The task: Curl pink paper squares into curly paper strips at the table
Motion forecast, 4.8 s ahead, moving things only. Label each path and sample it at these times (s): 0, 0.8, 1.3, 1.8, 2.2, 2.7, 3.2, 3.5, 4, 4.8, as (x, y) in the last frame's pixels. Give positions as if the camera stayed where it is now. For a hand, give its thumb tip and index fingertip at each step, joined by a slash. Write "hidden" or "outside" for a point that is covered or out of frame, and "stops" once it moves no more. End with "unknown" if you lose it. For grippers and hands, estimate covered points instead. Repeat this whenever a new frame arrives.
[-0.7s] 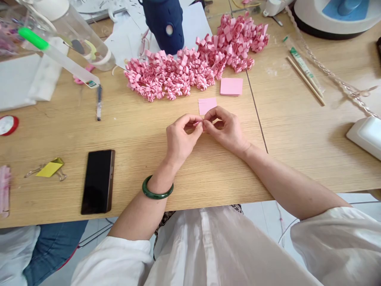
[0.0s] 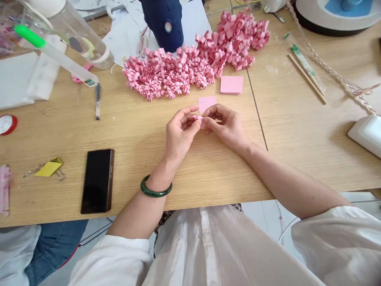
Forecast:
left hand: (203, 119)/(199, 109) (202, 119)/(194, 109) (201, 117)/(193, 105) (201, 115)/(190, 101) (204, 118)/(193, 101) (204, 118)/(201, 102) (199, 118)/(203, 118) (201, 119)/(207, 109) (229, 142)/(227, 115) (229, 141)/(224, 116)
right hand: (198, 117)/(205, 119) (203, 120)/(203, 126) (205, 118)/(202, 126) (201, 119)/(202, 122) (204, 119)/(206, 124) (204, 118)/(206, 123) (204, 119)/(203, 121) (200, 121)/(201, 125) (198, 131)/(196, 129) (194, 131)/(189, 125)

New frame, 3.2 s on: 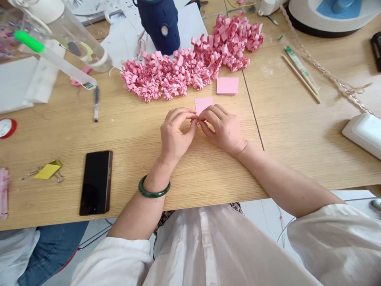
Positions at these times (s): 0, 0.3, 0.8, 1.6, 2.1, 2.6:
left hand: (196, 119)/(199, 119) (197, 120)/(203, 110) (225, 142)/(222, 115) (225, 141)/(219, 117) (216, 128)/(217, 114) (209, 127)/(207, 107)
right hand: (200, 119)/(199, 122) (197, 122)/(198, 125) (196, 131)/(193, 129) (191, 132)/(186, 126) (188, 132)/(183, 133) (190, 129)/(188, 129)

